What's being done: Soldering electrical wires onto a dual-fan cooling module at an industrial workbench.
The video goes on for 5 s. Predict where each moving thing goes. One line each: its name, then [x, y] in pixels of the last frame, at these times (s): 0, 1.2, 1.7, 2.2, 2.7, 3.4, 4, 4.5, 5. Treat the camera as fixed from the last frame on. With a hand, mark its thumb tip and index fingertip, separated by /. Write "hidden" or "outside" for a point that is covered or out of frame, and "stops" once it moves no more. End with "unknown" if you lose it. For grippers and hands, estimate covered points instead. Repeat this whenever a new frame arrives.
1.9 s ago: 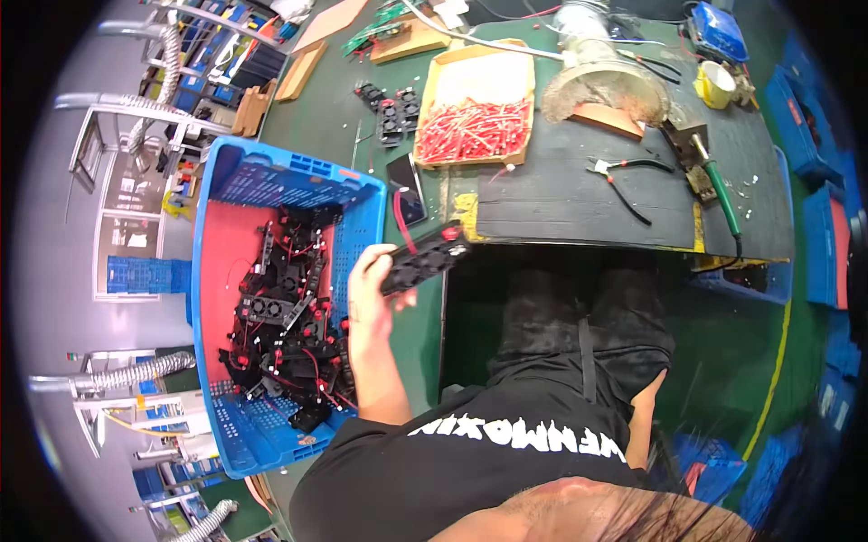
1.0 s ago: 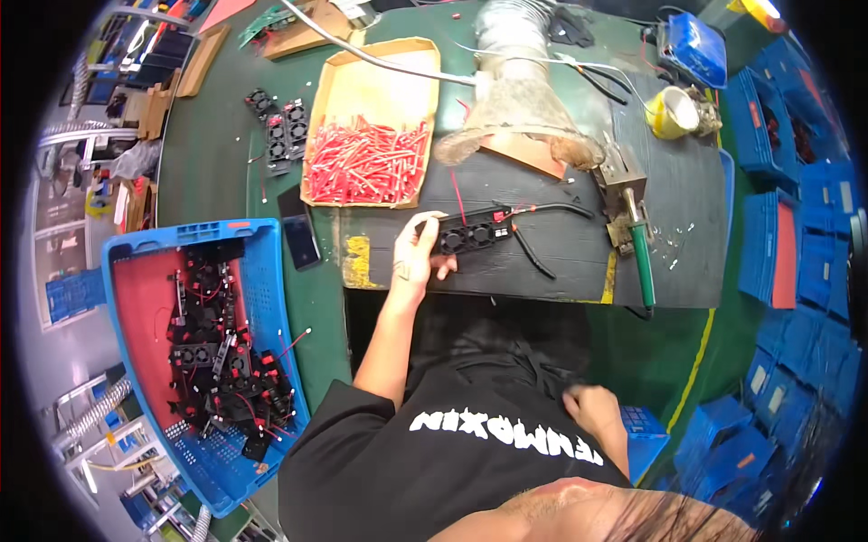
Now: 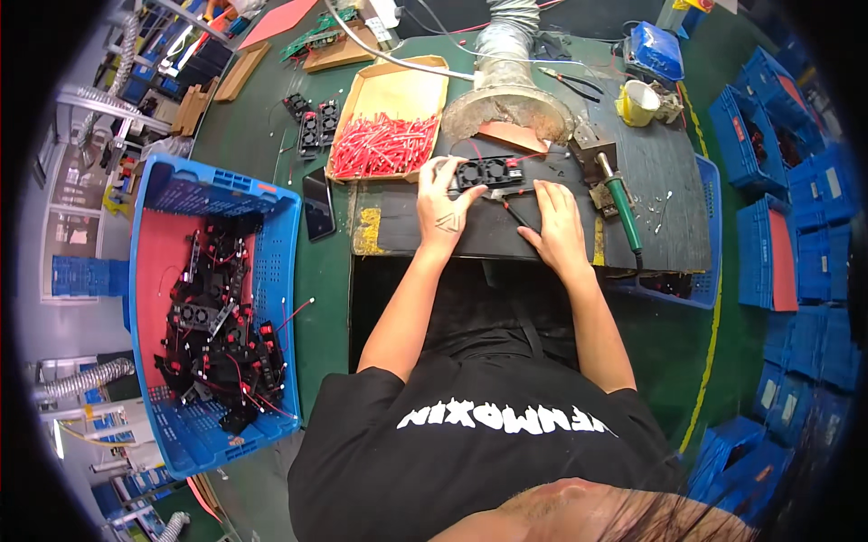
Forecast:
black dual-fan cooling module: [487, 173] [509, 168] stops
green-handled soldering iron: [616, 192] [617, 192] [667, 208] [698, 276] [700, 290] [640, 242] [616, 220] [602, 211] [600, 209]
long silver solder wire: [526, 60] [526, 60] [526, 60] [548, 64] [436, 47] [378, 148] [381, 155] stops
left hand: [482, 188]/[462, 161] [354, 189]/[350, 179] [328, 176]/[325, 163] [602, 90]/[607, 76] [557, 33]/[555, 28] [505, 204]/[521, 196] [489, 206]/[516, 190] stops
right hand: [526, 227]/[541, 183] [620, 244]/[633, 204] [727, 255]/[701, 223] [725, 341]/[716, 303] [734, 344]/[720, 314] [682, 283]/[671, 269] [664, 253]/[647, 241] [648, 236]/[633, 229] [643, 234]/[630, 226]

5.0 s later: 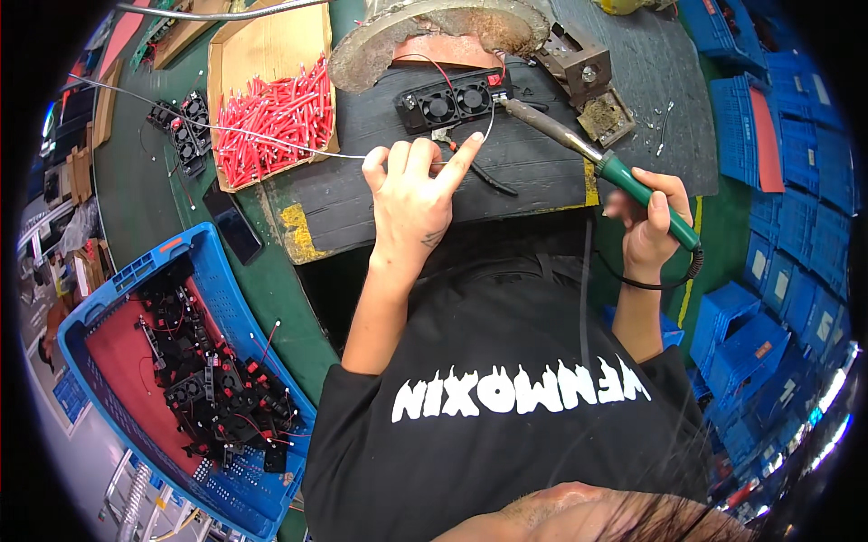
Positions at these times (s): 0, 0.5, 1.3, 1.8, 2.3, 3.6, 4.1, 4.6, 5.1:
green-handled soldering iron: [601, 160] [601, 162] [598, 160] [599, 160] [609, 164] [604, 163] [610, 156] [640, 157] [640, 169]
long silver solder wire: [278, 141] [280, 140] [280, 141] [282, 141] [286, 128] [284, 138] [245, 174] [205, 195] [200, 136]
left hand: [444, 168]/[478, 139] [445, 167]/[478, 138] [443, 170]/[478, 136] [447, 170]/[480, 137] [456, 164]/[488, 134] [450, 173]/[480, 141] [395, 218]/[400, 193] [280, 218]/[271, 205] [287, 107]/[282, 100]
right hand: [658, 189]/[637, 170] [659, 195]/[639, 175] [655, 193]/[636, 171] [655, 193]/[635, 172] [667, 200]/[644, 178] [661, 196]/[641, 176] [669, 189]/[646, 168] [701, 199]/[677, 177] [700, 208]/[674, 187]

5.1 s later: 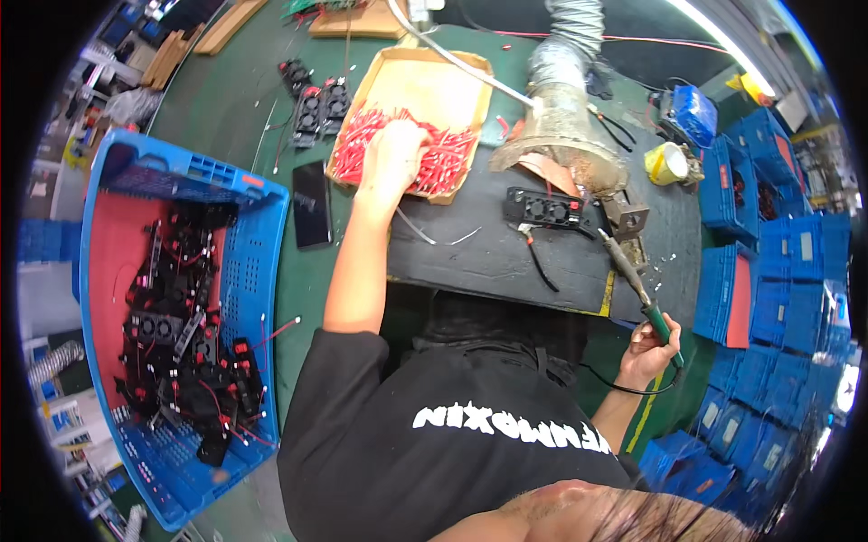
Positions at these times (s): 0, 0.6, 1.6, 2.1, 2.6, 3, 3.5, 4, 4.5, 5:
green-handled soldering iron: [643, 298] [643, 297] [643, 317] [643, 316] [640, 305] [635, 303] [644, 307] [646, 338] [646, 351] [655, 320]
short red wire: hidden [419, 164] [549, 248] [545, 245] [551, 249] [538, 285] [550, 318] [519, 315] [525, 321] [533, 329]
left hand: [426, 148]/[425, 141] [409, 172]/[408, 164] [526, 235]/[531, 232] [540, 246]/[545, 242] [551, 251]/[556, 246] [535, 226]/[536, 231] [538, 314]/[546, 298] [506, 315]/[515, 299] [515, 321]/[515, 313] [543, 332]/[550, 332]
right hand: [680, 329]/[664, 314] [677, 326]/[662, 315] [679, 342]/[663, 330] [679, 340]/[662, 328] [677, 330]/[659, 317] [672, 328]/[654, 314] [678, 336]/[661, 321] [677, 371]/[664, 352] [675, 385]/[664, 364] [688, 353]/[674, 332]

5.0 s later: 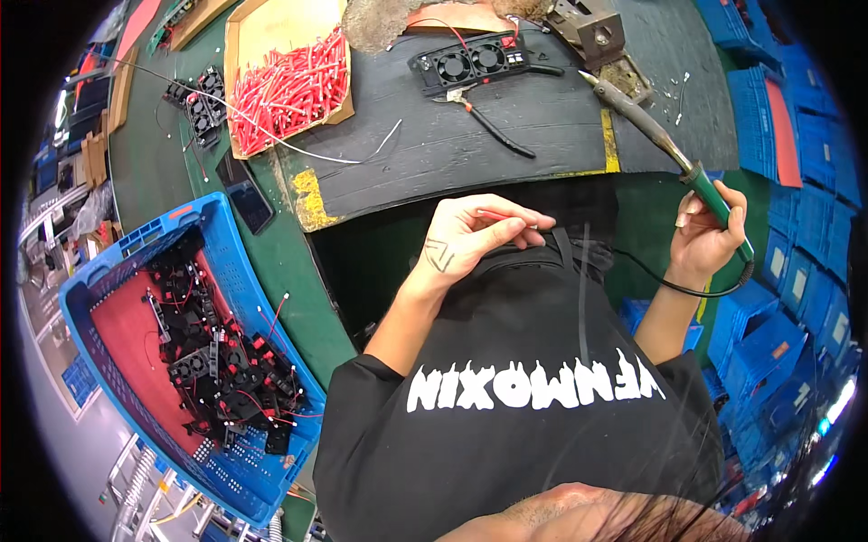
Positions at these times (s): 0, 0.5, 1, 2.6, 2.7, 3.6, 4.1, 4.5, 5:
green-handled soldering iron: [685, 165] [686, 156] [660, 142] [640, 130] [635, 129] [619, 117] stops
short red wire: [509, 220] [506, 198] [494, 151] [478, 75] [481, 75] [499, 62] stops
left hand: [521, 220]/[534, 216] [527, 200]/[534, 192] [487, 138]/[497, 134] [467, 83]/[464, 67] [473, 80]/[470, 65] [497, 66]/[492, 57] [499, 66]/[492, 60] stops
right hand: [741, 211]/[716, 181] [743, 200]/[715, 169] [725, 175]/[695, 151] [706, 158]/[674, 139] [703, 156]/[672, 137] [682, 145]/[657, 130] stops

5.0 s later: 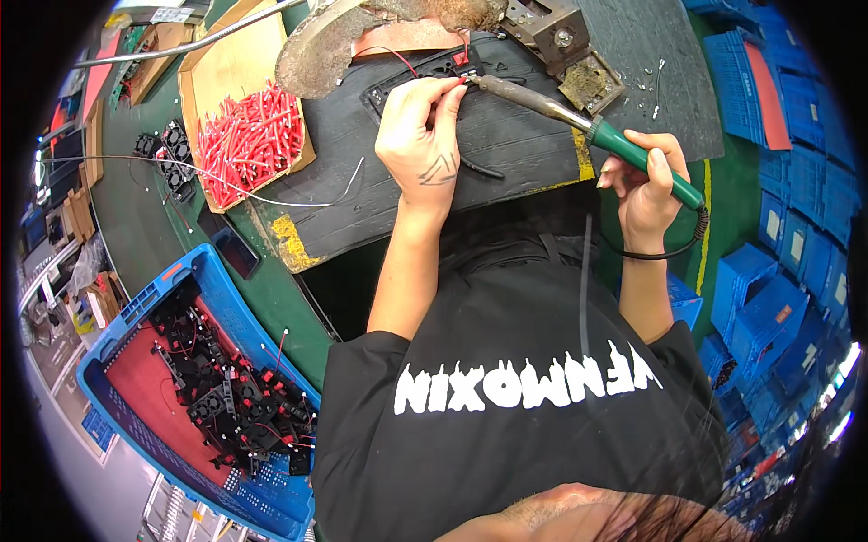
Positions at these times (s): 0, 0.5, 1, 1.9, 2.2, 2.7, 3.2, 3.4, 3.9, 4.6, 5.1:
green-handled soldering iron: [589, 126] [581, 132] [579, 132] [574, 136] [602, 133] [628, 144] [616, 140] stops
short red wire: [457, 83] [462, 81] [467, 79] [463, 80] [464, 75] [462, 80] [466, 79] [464, 80] [468, 62] [455, 69] [453, 65]
left hand: [459, 86]/[451, 81] [459, 86]/[450, 81] [472, 90]/[465, 81] [462, 91]/[455, 84] [467, 85]/[460, 78] [461, 89]/[455, 83] [457, 89]/[452, 82] [454, 89]/[451, 81] [460, 68]/[455, 61] [443, 60]/[430, 54] [460, 71]/[446, 56]
right hand: [656, 149]/[628, 136] [648, 159]/[622, 144] [644, 158]/[618, 144] [632, 157]/[612, 146] [670, 161]/[642, 149] [679, 162]/[657, 151] [667, 154]/[644, 146] [667, 155]/[643, 146] unknown

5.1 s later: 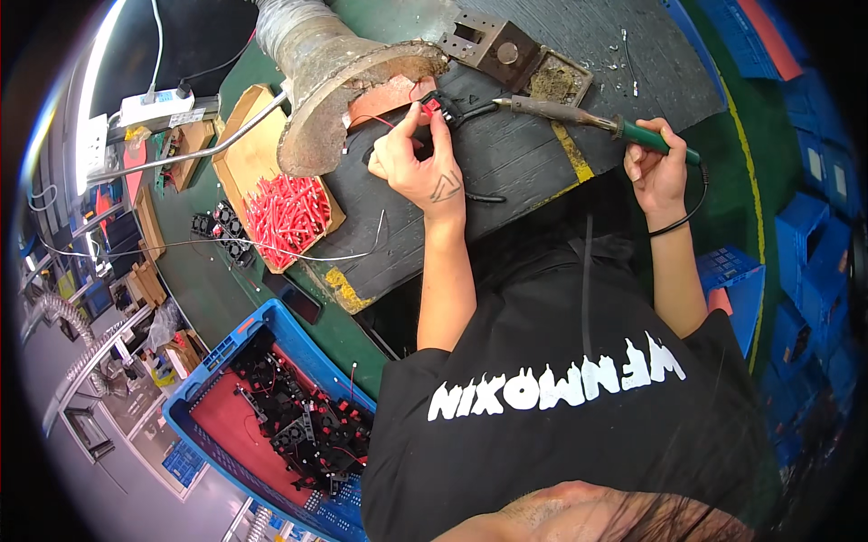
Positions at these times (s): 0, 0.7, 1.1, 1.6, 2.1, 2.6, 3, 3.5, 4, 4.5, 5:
green-handled soldering iron: [612, 126] [613, 127] [611, 127] [610, 127] [609, 126] [619, 123] [634, 103] [620, 93] [593, 92] stops
long silver solder wire: [228, 240] [228, 240] [228, 240] [228, 240] [228, 240] [237, 241] [268, 182] [270, 178] [279, 181] stops
left hand: [437, 116]/[418, 108] [436, 116]/[428, 113] [436, 115]/[429, 110] [435, 114]/[426, 111] [430, 123]/[415, 109] [380, 238]/[373, 226] [420, 131]/[412, 121] [427, 135]/[417, 120] stops

